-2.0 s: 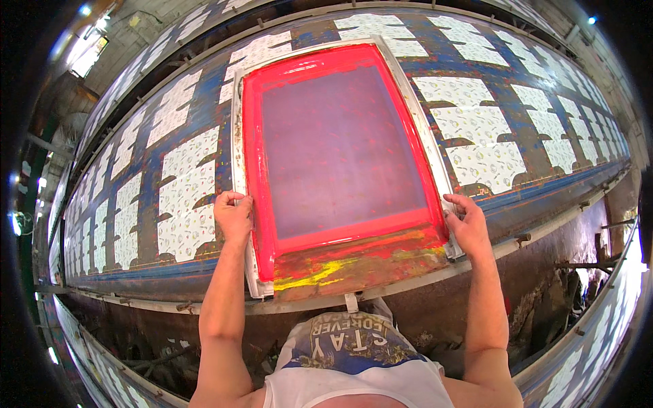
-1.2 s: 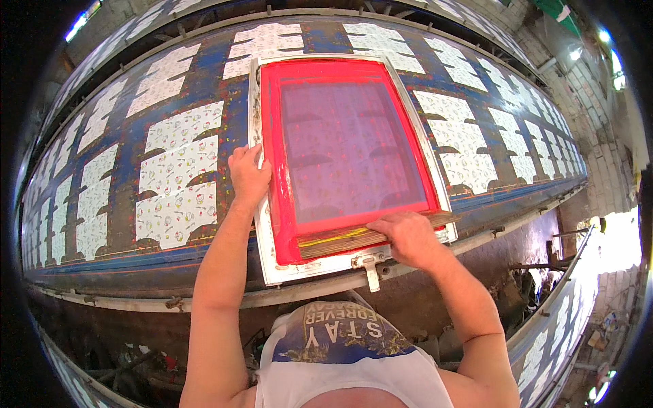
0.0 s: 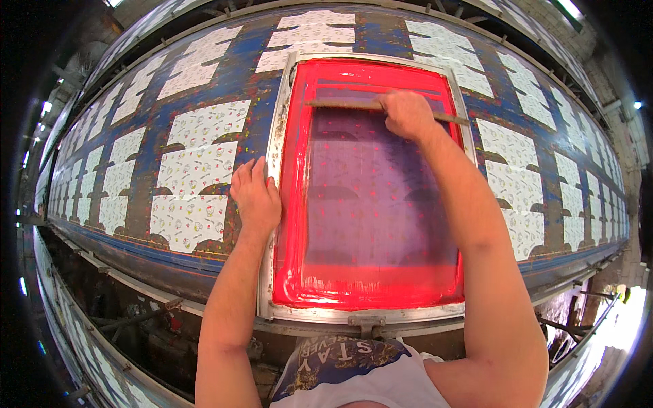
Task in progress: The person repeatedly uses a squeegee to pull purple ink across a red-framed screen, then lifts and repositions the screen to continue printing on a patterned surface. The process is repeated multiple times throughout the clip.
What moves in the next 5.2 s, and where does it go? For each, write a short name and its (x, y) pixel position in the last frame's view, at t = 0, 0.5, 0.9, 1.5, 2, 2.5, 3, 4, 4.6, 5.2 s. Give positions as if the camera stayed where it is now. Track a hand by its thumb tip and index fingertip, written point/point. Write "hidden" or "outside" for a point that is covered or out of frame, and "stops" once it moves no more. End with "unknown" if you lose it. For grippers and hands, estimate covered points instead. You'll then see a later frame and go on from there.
metal-framed printing screen with red border: (375, 178) (377, 179) (370, 173) (372, 174) (373, 187) (383, 190) (381, 177) (389, 183) (471, 182) (522, 197)
paint-stained wooden squeegee: (388, 109) (390, 104) (380, 68) (380, 65) (386, 154) (381, 293) (380, 313) (375, 311) (451, 295) (506, 291)
left hand: (270, 181)/(260, 158) (269, 182)/(261, 159) (269, 185)/(264, 160) (268, 185)/(265, 159) (272, 177)/(273, 161) (280, 171)/(278, 162) (275, 195)/(266, 177) (266, 205)/(259, 190) (336, 189)/(332, 183) (440, 210)/(439, 208)
right hand: (391, 114)/(383, 105) (395, 108)/(382, 100) (385, 70)/(373, 62) (384, 65)/(378, 62) (394, 160)/(388, 153) (390, 302)/(378, 286) (391, 334)/(375, 314) (472, 276)/(473, 259) (523, 258)/(525, 247) (550, 259)/(550, 250)

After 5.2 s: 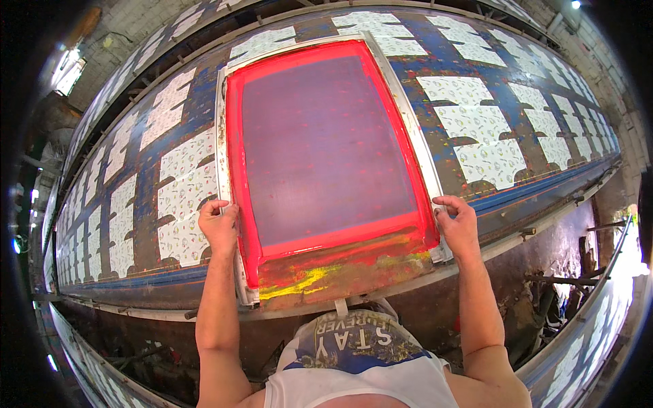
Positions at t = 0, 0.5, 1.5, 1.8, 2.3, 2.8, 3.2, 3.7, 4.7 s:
metal-framed printing screen with red border: (321, 155) (331, 159) (344, 162) (341, 156) (336, 159) stops
paint-stained wooden squeegee: (345, 272) (358, 268) (351, 271) (346, 248) (324, 123) (319, 104) (313, 82) (323, 106) (353, 270)
left hand: (233, 207)/(226, 206) (243, 206)/(236, 206) (259, 204)/(250, 196) (256, 197)/(249, 191) (244, 197)/(246, 199) (243, 201)/(245, 199) (243, 201)/(244, 199) (239, 196)/(243, 198) outside/(509, 387)
right hand: (437, 213)/(434, 201) (441, 217)/(443, 197) (383, 273)/(359, 256) (377, 254)/(348, 233) (341, 124)/(328, 118) (328, 104)/(315, 98) (326, 81)/(313, 78) (334, 105)/(329, 104) (384, 275)/(359, 256)

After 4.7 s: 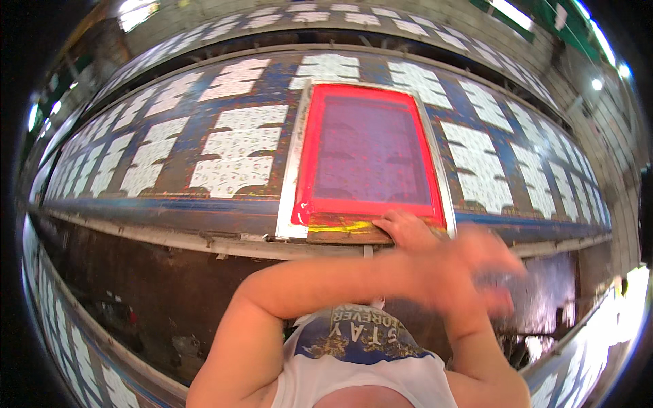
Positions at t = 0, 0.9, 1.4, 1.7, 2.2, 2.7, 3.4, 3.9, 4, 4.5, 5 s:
metal-framed printing screen with red border: (369, 155) (369, 155) (369, 155) (369, 156) (375, 157) (413, 146) (481, 170) (488, 172) (471, 177) (476, 176) (477, 180)
paint-stained wooden squeegee: (372, 230) (386, 228) (386, 228) (370, 240) (373, 244) (423, 226) (495, 240) (500, 238) (501, 235) stops
left hand: (492, 306)/(514, 266) (535, 316)/(526, 335) (333, 163)/(331, 157) (285, 171)/(277, 163) (285, 179)/(279, 170) (321, 160)/(316, 156) (421, 180)/(418, 178) (427, 182)/(426, 181) (427, 184)/(425, 183) (434, 171)/(427, 157) (435, 172)/(431, 159)
right hand: (394, 243)/(378, 222) (484, 240)/(480, 226) (471, 227)/(471, 210) (446, 218)/(448, 205) (444, 215)/(442, 206) (479, 198)/(478, 190) (524, 217)/(522, 212) (527, 220)/(528, 210) (526, 224)/(528, 211) (517, 234)/(509, 220) (515, 237)/(507, 224)

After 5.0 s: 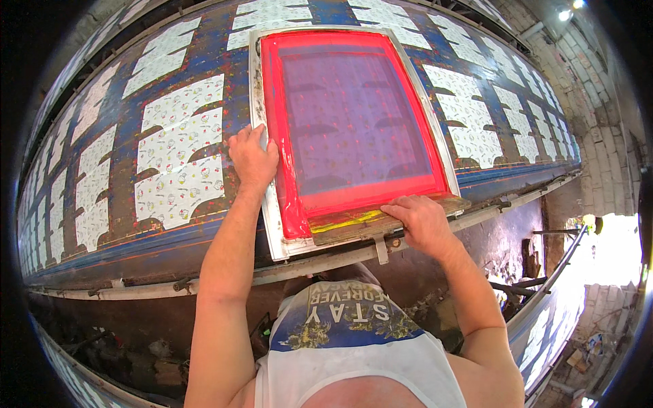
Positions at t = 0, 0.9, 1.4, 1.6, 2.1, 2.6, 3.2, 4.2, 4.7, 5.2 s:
metal-framed printing screen with red border: (350, 131) (344, 117) (346, 117) (344, 116) (346, 118) (350, 128) (350, 123) (359, 119) (381, 111) (448, 111)
paint-stained wooden squeegee: (388, 218) (345, 75) (339, 58) (337, 50) (343, 64) (372, 165) (377, 218) (366, 232) (376, 225) (444, 202)
left hand: (270, 141)/(261, 126) (256, 149)/(258, 133) (256, 150)/(259, 132) (255, 150)/(258, 133) (255, 147)/(258, 130) (258, 139)/(259, 128) (254, 135)/(249, 129) (252, 156)/(244, 145) (253, 145)/(249, 140) (352, 117)/(351, 112)
right hand: (406, 225)/(388, 207) (355, 76)/(345, 72) (347, 58)/(335, 52) (346, 49)/(335, 45) (352, 63)/(346, 62) (384, 169)/(369, 161) (390, 233)/(374, 215) (440, 178)/(438, 162) (459, 168)/(458, 155) (495, 158)/(493, 150)

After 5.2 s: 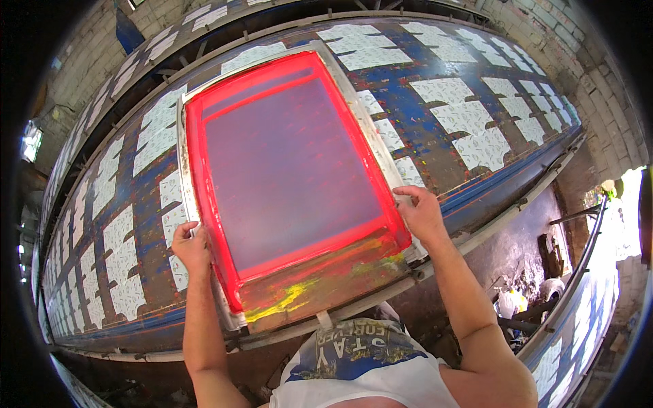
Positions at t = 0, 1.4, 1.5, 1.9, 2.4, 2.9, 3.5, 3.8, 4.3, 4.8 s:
metal-framed printing screen with red border: (288, 178) (356, 169) (357, 165) (356, 165) (355, 170) (351, 162) (350, 160) (349, 161) (347, 162) (356, 169)
paint-stained wooden squeegee: (324, 286) (397, 254) (399, 253) (393, 232) (400, 251) (354, 138) (340, 115) (327, 90) (329, 91) (381, 168)
left hand: (201, 226)/(196, 224) (280, 210)/(270, 204) (281, 208)/(270, 201) (286, 206)/(275, 196) (287, 206)/(274, 196) (276, 205)/(272, 201) (274, 209)/(271, 207) (275, 208)/(272, 205) (274, 206)/(270, 204) (273, 202)/(267, 196)
right hand: (397, 205)/(396, 192) (429, 264)/(416, 252) (434, 259)/(419, 249) (414, 231)/(391, 223) (422, 254)/(396, 239) (364, 139)/(349, 133) (343, 115)/(330, 112) (334, 90)/(320, 88) (334, 92)/(326, 91) (383, 172)/(368, 170)

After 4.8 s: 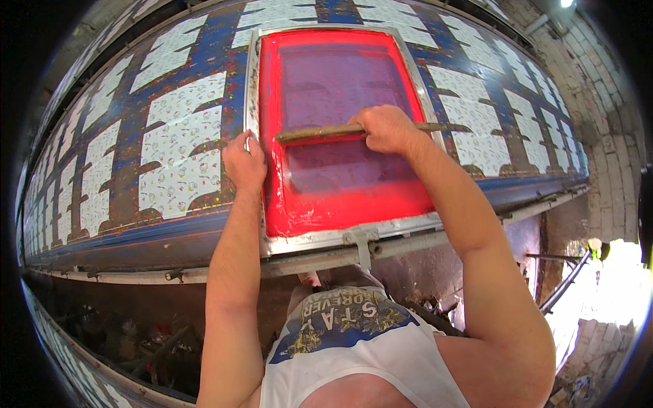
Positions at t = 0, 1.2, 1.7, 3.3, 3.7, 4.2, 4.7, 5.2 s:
metal-framed printing screen with red border: (345, 128) (311, 109) (347, 123) (479, 126) (475, 122) (467, 124) (476, 124) (474, 123)
paint-stained wooden squeegee: (369, 131) (393, 229) (393, 227) (506, 204) (500, 202) (489, 202) (498, 197) (490, 156)
left hand: (252, 139)/(249, 132) (233, 137)/(219, 127) (235, 146)/(219, 136) (410, 137)/(406, 132) (412, 136)/(410, 135) (418, 138)/(416, 133) (428, 138)/(425, 126) (428, 130)/(419, 125)
right hand: (370, 136)/(356, 130) (427, 199)/(417, 178) (431, 175)/(435, 154) (521, 175)/(519, 164) (523, 176)/(522, 164) (514, 210)/(509, 200) (516, 199)/(506, 189) (499, 162)/(490, 151)

